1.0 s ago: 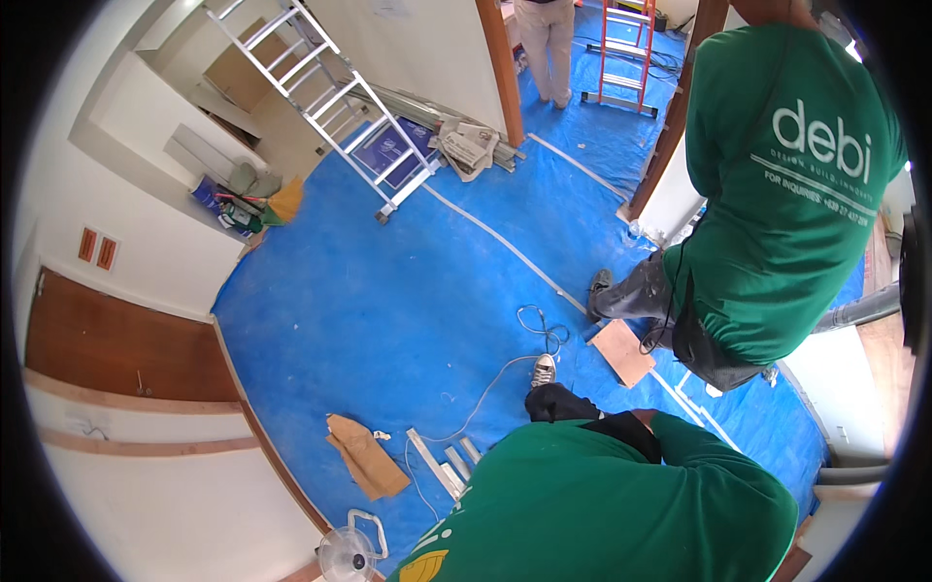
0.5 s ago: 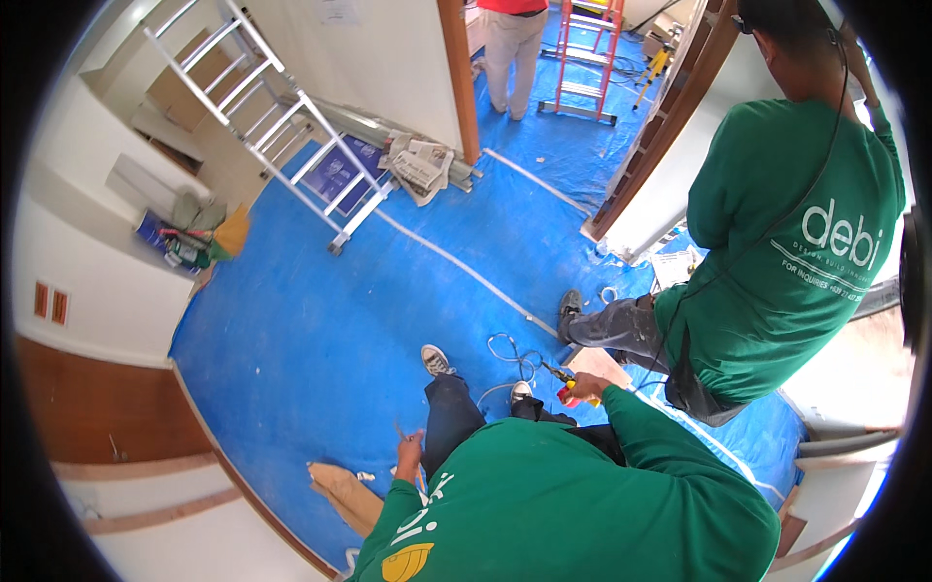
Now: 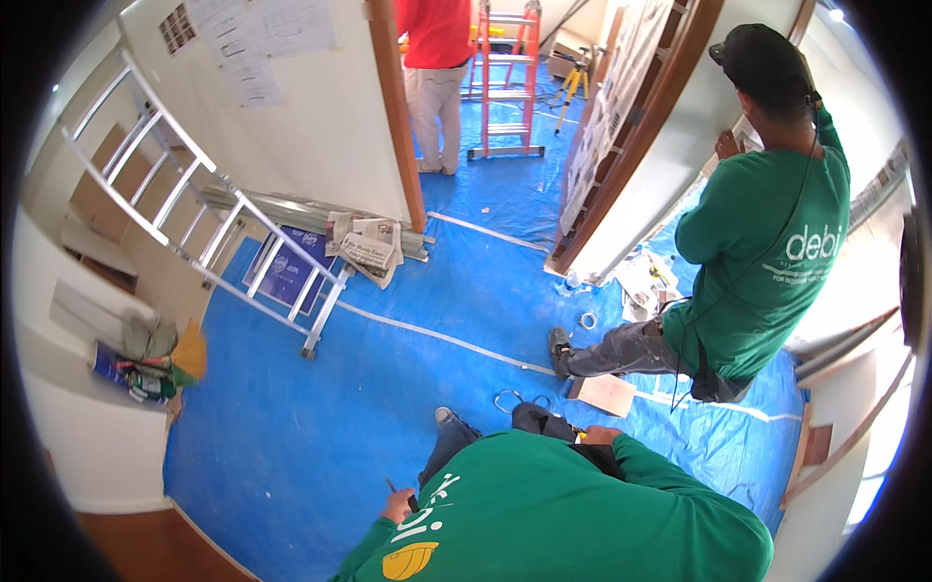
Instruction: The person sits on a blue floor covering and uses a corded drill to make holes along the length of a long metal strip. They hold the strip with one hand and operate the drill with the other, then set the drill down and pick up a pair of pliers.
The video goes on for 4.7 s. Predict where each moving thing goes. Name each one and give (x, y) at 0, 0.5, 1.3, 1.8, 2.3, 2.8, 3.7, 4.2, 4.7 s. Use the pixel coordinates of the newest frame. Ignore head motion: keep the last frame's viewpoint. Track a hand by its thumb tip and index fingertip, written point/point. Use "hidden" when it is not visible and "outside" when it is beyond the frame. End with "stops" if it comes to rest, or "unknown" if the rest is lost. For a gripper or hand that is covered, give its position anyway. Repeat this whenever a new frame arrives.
yellow-handled pliers: (580, 435) (568, 400) (548, 343) (535, 196) (539, 136) (499, 110) (565, 139) (537, 178) (532, 182)
red tape measure: hidden hidden (547, 347) (531, 172) (522, 115) (484, 92) (414, 84) (379, 81) (386, 80)
small metal try square: (402, 496) (358, 432) (365, 383) (400, 293) (441, 200) (479, 124) (422, 120) hidden hidden
left hand: (418, 492)/(415, 484) (357, 391)/(357, 399) (371, 349)/(369, 354) (524, 188)/(514, 187) (530, 141)/(536, 153) (489, 121)/(495, 134) (393, 102)/(397, 110) (373, 99)/(362, 107) (384, 100)/(366, 99)
right hand: (574, 442)/(584, 437) (560, 444)/(565, 443) (542, 358)/(550, 361) (523, 212)/(531, 200) (522, 144)/(535, 138) (490, 118)/(499, 112) (559, 132)/(559, 139) (552, 199)/(553, 207) (520, 179)/(524, 191)

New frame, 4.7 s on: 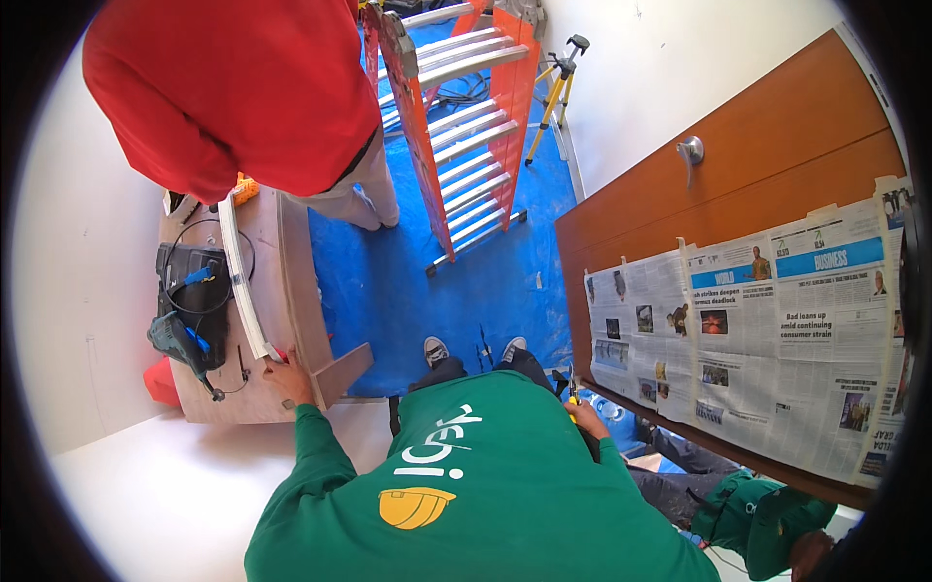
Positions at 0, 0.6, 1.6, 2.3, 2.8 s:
yellow-handled pliers: (572, 400) hidden (580, 370) (565, 318) (471, 236)
orange pencil: hidden hidden hidden (316, 386) (258, 273)
left hand: (290, 346)/(261, 353) (274, 360)/(267, 367) (272, 369)/(267, 382) (320, 377)/(317, 372) (265, 269)/(257, 265)
right hand: (559, 408)/(564, 410) (562, 395)/(564, 393) (573, 396)/(575, 396) (558, 330)/(563, 326) (470, 255)/(472, 239)

